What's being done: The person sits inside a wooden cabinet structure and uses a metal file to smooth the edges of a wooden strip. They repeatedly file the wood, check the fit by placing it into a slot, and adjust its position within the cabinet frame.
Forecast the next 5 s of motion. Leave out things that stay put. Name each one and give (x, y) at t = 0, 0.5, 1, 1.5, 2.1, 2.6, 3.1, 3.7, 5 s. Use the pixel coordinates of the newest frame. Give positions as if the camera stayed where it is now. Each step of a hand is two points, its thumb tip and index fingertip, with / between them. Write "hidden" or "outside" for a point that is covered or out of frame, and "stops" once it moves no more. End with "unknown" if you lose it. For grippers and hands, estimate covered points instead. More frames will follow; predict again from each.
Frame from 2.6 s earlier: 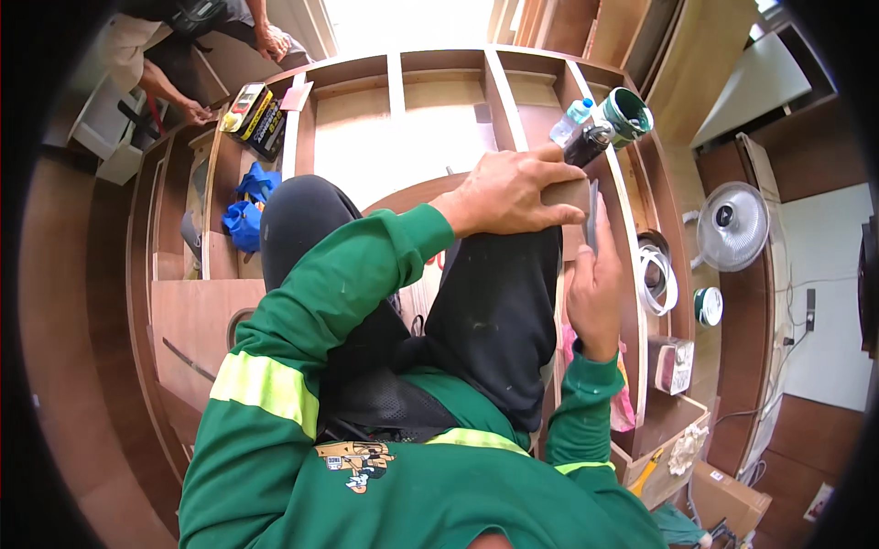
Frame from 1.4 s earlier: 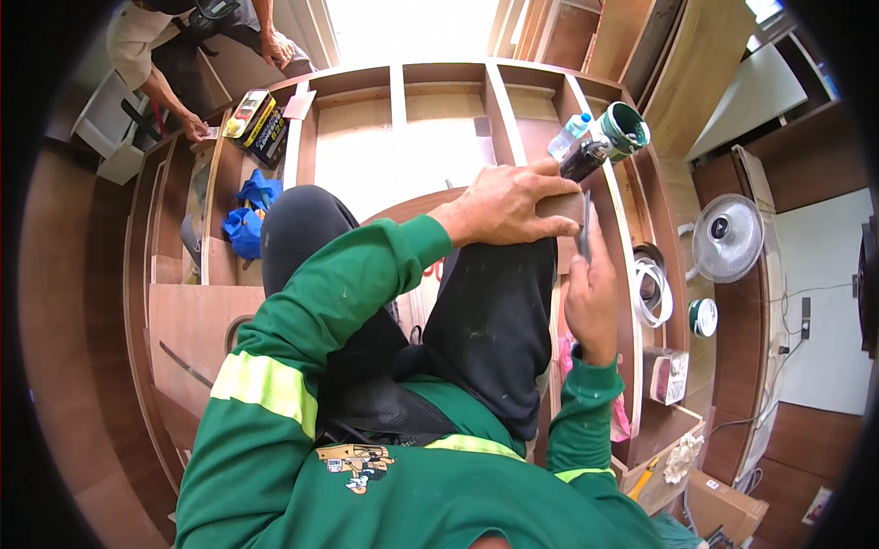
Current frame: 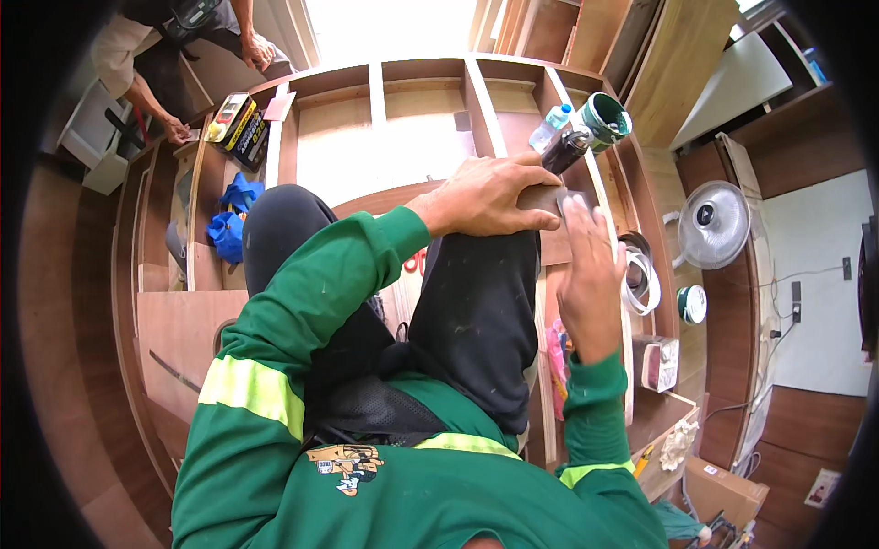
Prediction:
brown wood veneer strip: (419, 192) (424, 192) (425, 190) (425, 186) (527, 83) (553, 82) (492, 110) (504, 112) (500, 110)
gray folded sandpaper: (573, 203) (576, 201) (563, 227) (564, 191) (602, 264) (580, 265) (559, 265) stops
left hand: (555, 222)/(551, 178) (552, 225)/(555, 181) (556, 225)/(555, 177) (554, 226)/(556, 179) (544, 123)/(531, 60) outside (420, 39)/(421, 41) (471, 71)/(466, 68) (465, 69)/(464, 68)
right hand: (583, 245)/(578, 195) (586, 229)/(587, 182) (563, 244)/(579, 194) (566, 232)/(579, 180) (606, 287)/(622, 259) (592, 208)/(607, 169) (553, 206)/(576, 166) (522, 157)/(542, 138) (515, 135)/(534, 124)

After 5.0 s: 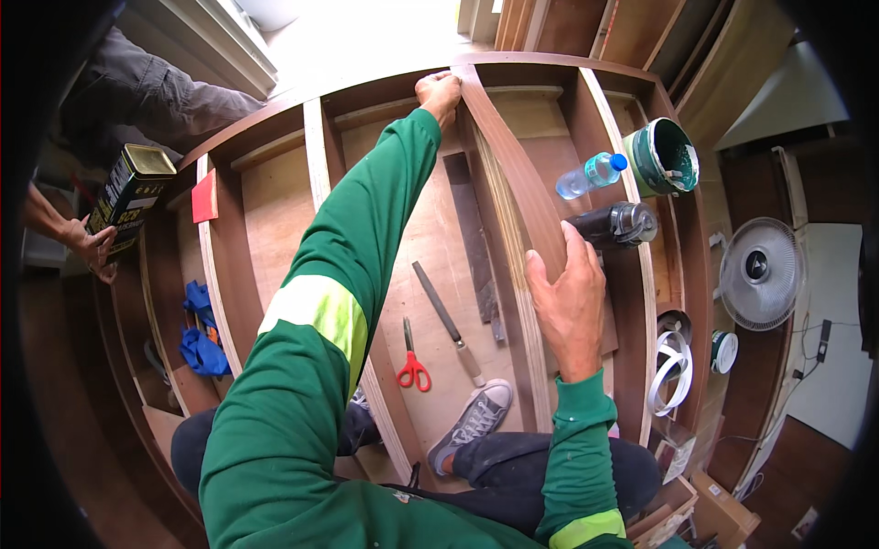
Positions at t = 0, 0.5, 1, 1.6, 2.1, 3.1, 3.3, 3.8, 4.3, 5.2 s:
brown wood veneer strip: (515, 162) (510, 159) (494, 167) (514, 177) (504, 169) (504, 193) (502, 199) (490, 187) (487, 189) (513, 222)
left hand: (458, 76)/(457, 73) (456, 75)/(451, 78) (428, 65)/(422, 72) (447, 103)/(475, 81) (480, 80)/(443, 86) (476, 79)/(446, 78) (475, 81)/(450, 78) (461, 80)/(446, 76) (466, 74)/(443, 73) (507, 156)/(453, 138)
right hand: (539, 257)/(572, 223) (535, 256)/(568, 222) (519, 257)/(553, 223) (527, 255)/(561, 224) (522, 255)/(557, 226) (519, 266)/(548, 236) (512, 272)/(543, 245) (501, 276)/(531, 255) (493, 279)/(521, 262) (516, 280)/(538, 262)

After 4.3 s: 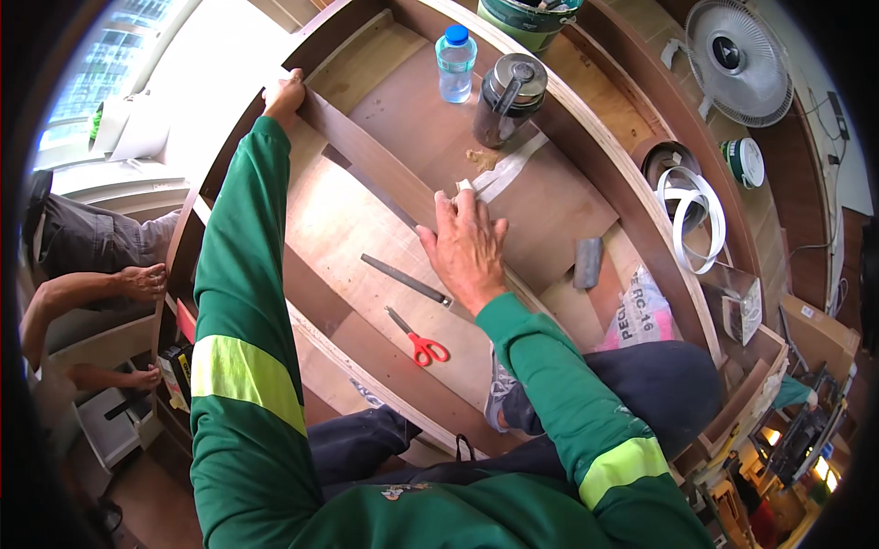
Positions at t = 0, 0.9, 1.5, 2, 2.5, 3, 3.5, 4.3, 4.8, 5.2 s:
brown wood veneer strip: (368, 154) (393, 170) (340, 127) (327, 120) (392, 130) (381, 135) (360, 151) stops
left hand: (302, 67)/(290, 79) (367, 111)/(318, 131) (355, 108)/(321, 119) (295, 129)/(255, 141) (268, 225)/(230, 225) (264, 220)/(232, 218) (265, 214)/(234, 215) (267, 218)/(231, 220) (265, 215)/(230, 215) (256, 215)/(222, 218)
right hand: (427, 230)/(445, 197) (446, 218)/(464, 184) (412, 180)/(442, 151) (365, 123)/(393, 83) (282, 59)/(296, 14) (305, 61)/(315, 20) (430, 168)/(455, 117) (308, 76)/(323, 29) (274, 48)/(297, 1) (378, 133)/(402, 78)

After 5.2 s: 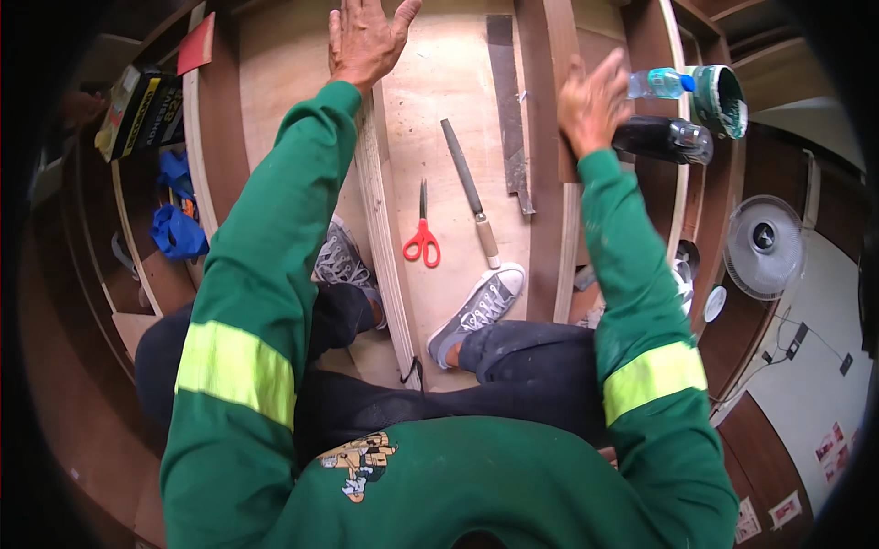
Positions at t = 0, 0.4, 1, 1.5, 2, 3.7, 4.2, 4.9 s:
metal file with pale handle: (471, 192) (471, 192) (472, 184) (560, 250) (701, 466) (689, 205) hidden hidden
left hand: (414, 1)/outside (463, 201)/(439, 169) (455, 183)/(438, 177) (566, 217)/(562, 221) outside/(140, 547) (411, 337)/(413, 325) (461, 337)/(468, 326) (148, 183)/(147, 174)
right hand: (571, 60)/(622, 54) (566, 189)/(615, 182) (475, 219)/(488, 208) (542, 255)/(542, 252) (713, 415)/(711, 394) (693, 221)/(695, 228) (688, 232)/(686, 241) (674, 213)/(668, 215)

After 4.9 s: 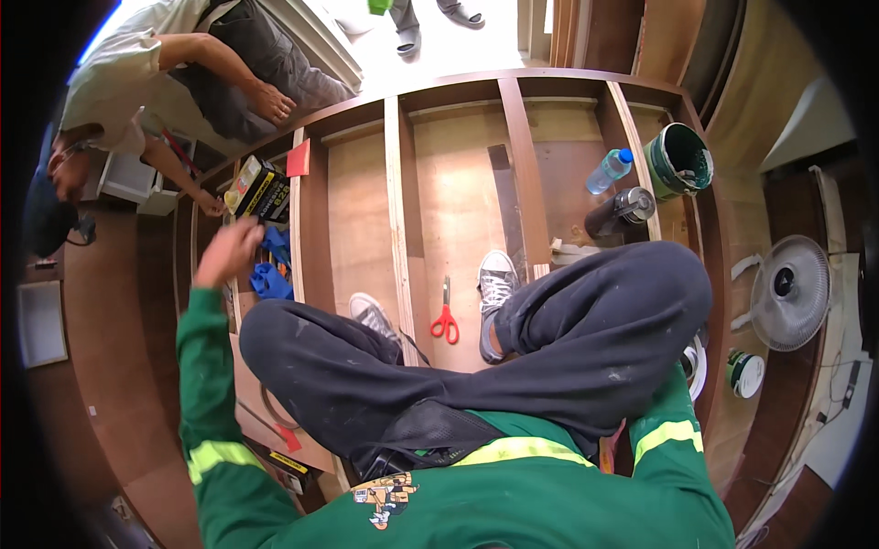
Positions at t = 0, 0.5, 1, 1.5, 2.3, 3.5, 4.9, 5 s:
metal file with pale handle: hidden (746, 331) (688, 189) (585, 261) (592, 266) (585, 252) (582, 242) (578, 243)
left hand: (267, 234)/(265, 230) (502, 169)/(486, 174) (568, 297)/(560, 290) (536, 259)/(543, 270) (535, 263)/(541, 273) (533, 260)/(537, 271) stops
right hand: (669, 281)/(670, 288) (746, 320)/(738, 320) (679, 208)/(680, 179) (589, 269)/(577, 258) (580, 271)/(574, 260) (583, 255)/(581, 257) stops

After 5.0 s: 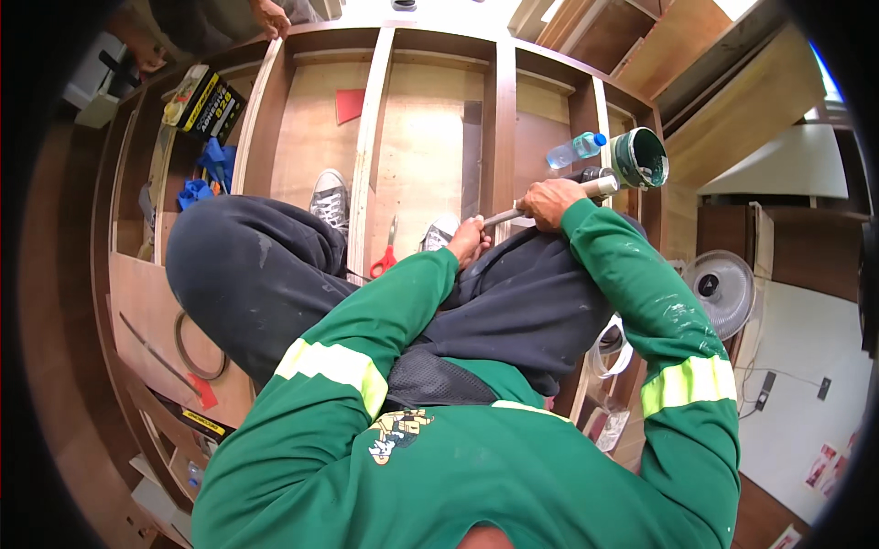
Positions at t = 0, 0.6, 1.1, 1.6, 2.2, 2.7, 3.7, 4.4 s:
metal file with pale handle: (533, 206) (535, 207) (510, 211) (533, 205) (538, 205) (537, 194) (532, 198) (533, 184)
left hand: (480, 214)/(483, 223) (481, 224)/(485, 239) (470, 229)/(477, 243) (475, 222)/(479, 237) (480, 213)/(485, 227) (488, 215)/(484, 221) (477, 211)/(478, 219) (474, 192)/(478, 202)
right hand: (540, 212)/(534, 212) (538, 212)/(539, 210) (515, 217)/(515, 212) (532, 209)/(537, 211) (538, 209)/(540, 208) (537, 203)/(539, 204) (529, 205)/(535, 207) (526, 190)/(531, 190)

